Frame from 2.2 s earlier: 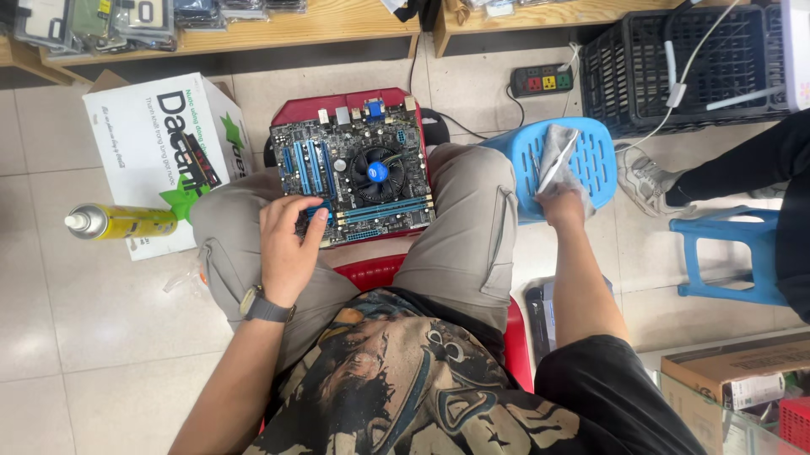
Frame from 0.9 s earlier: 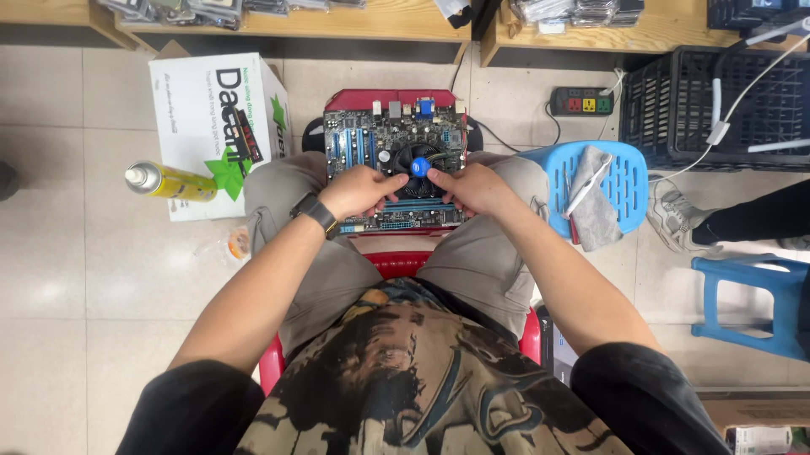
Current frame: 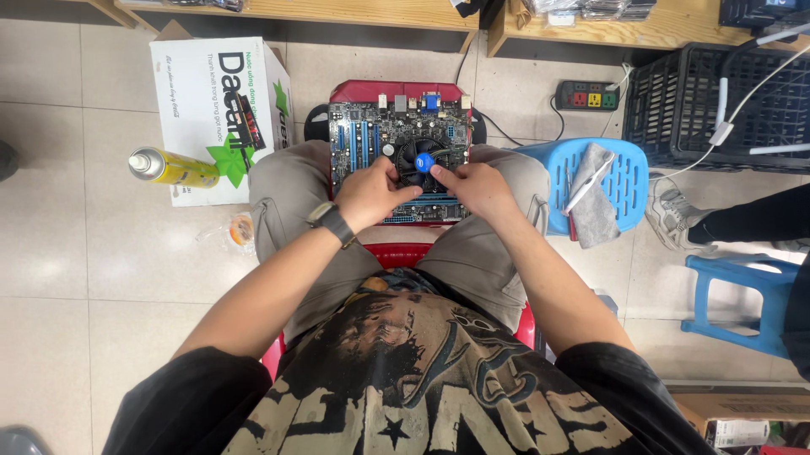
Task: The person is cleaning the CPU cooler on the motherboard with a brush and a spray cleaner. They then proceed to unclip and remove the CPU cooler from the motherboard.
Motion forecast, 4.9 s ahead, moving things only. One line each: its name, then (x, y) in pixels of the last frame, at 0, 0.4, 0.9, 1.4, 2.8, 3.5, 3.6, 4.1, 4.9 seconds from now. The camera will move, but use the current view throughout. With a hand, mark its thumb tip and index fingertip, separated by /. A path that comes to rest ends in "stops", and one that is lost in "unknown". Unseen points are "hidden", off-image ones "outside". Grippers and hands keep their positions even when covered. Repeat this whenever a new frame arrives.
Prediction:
left hand: (421, 195)/(398, 187) (414, 198)/(400, 190) (418, 175)/(402, 191) (416, 172)/(403, 190) (462, 197)/(435, 138) (452, 201)/(427, 141) (451, 200)/(428, 139) (451, 197)/(427, 137) (400, 160)/(371, 131)
right hand: (434, 172)/(451, 199) (429, 178)/(453, 190) (431, 181)/(452, 192) (431, 181)/(451, 192) (443, 139)/(449, 142) (428, 154)/(443, 148) (432, 149)/(441, 146) (429, 147)/(442, 140) (388, 168)/(393, 144)

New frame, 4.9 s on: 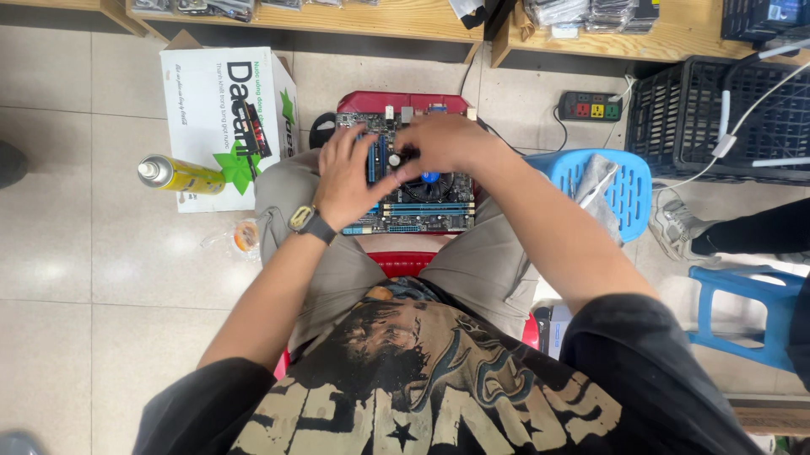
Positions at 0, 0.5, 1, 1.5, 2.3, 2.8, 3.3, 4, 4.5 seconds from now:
left hand: (408, 174)/(380, 145) (418, 210)/(385, 150) (422, 221)/(397, 156) (421, 221)/(397, 158) (427, 222)/(401, 150) stops
right hand: (396, 181)/(401, 158) (406, 188)/(408, 173) (405, 194)/(413, 174) (400, 173)/(411, 162) (412, 156)/(417, 158) (405, 157)/(414, 163) (391, 149)/(407, 154) (393, 172)/(392, 170) (397, 201)/(406, 199)

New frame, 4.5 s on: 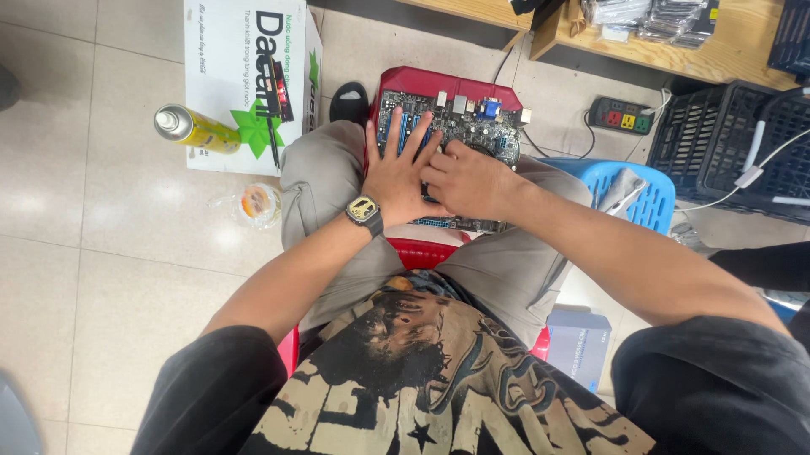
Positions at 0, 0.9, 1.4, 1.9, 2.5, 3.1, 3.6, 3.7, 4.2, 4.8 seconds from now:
left hand: (456, 218)/(443, 139) (467, 191)/(431, 205) (466, 182)/(439, 212) (465, 182)/(439, 209) (466, 202)/(437, 203) (445, 202)/(429, 202) (450, 225)/(430, 202) (446, 222)/(431, 203) (415, 216)/(425, 187) (448, 162)/(436, 138)
right hand: (435, 193)/(445, 191) (511, 189)/(511, 210) (479, 186)/(484, 220) (471, 193)/(487, 223) (500, 204)/(501, 195) (481, 209)/(495, 209) (483, 207)/(494, 201) (484, 204)/(498, 199) (534, 137)/(555, 114) (496, 158)/(499, 148)

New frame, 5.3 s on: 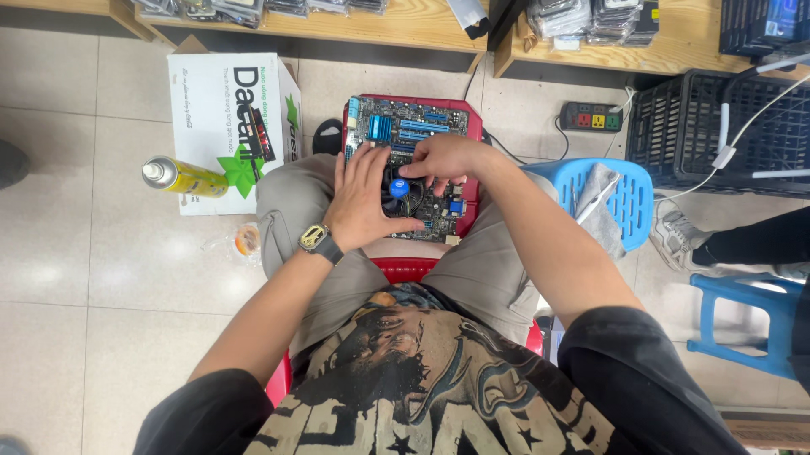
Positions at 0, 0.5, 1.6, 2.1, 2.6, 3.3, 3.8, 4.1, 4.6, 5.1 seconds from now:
left hand: (428, 233)/(392, 155) (419, 238)/(388, 165) (410, 219)/(387, 177) (413, 225)/(389, 176) (420, 231)/(389, 179) stops
right hand: (401, 178)/(418, 177) (394, 189)/(420, 177) (396, 194)/(420, 177) (398, 203)/(418, 177) (399, 202)/(419, 173) (401, 203)/(419, 174) (395, 202)/(425, 169) (396, 200)/(426, 172) (396, 206)/(428, 173) (408, 208)/(421, 176)

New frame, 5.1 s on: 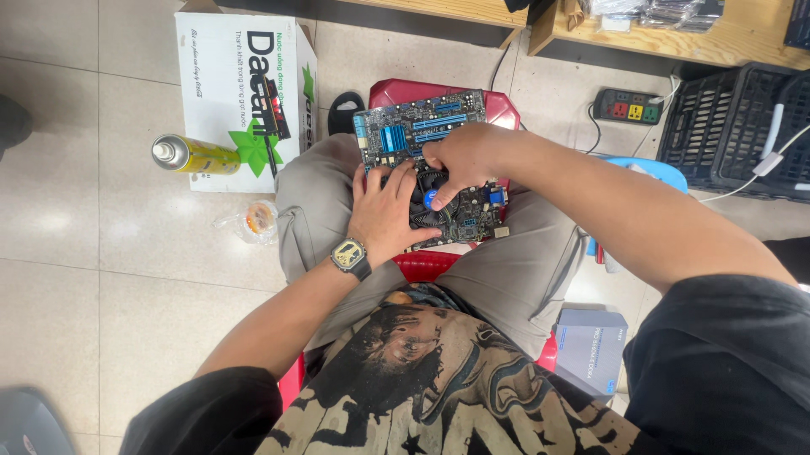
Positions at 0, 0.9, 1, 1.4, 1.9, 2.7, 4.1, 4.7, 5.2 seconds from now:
left hand: (438, 239)/(416, 184) (435, 182)/(397, 192) (440, 188)/(399, 189) (430, 176)/(399, 190) (403, 192)/(408, 174) (403, 189)/(408, 175) (410, 214)/(400, 198) (424, 211)/(409, 200) (422, 215)/(408, 200)
right hand: (434, 216)/(448, 178) (433, 216)/(450, 179) (434, 212)/(449, 180) (432, 213)/(449, 177) (411, 220)/(428, 176) (416, 220)/(425, 181) (404, 245)/(427, 175) (424, 230)/(441, 167) (423, 223)/(435, 169)

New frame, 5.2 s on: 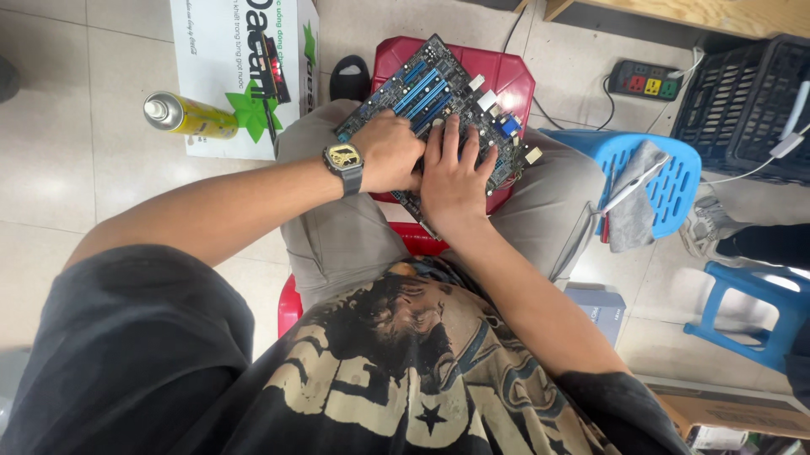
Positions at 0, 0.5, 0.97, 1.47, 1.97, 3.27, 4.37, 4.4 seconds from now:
motherboard with CPU cooler: (434, 136) (434, 138) (437, 135) (433, 142) (438, 142) (430, 151) stops
left hand: (425, 187)/(411, 171) (427, 183)/(410, 171) (417, 179)/(413, 164) (357, 154)/(355, 160) (357, 149)/(352, 152) (439, 224)/(420, 140) stops

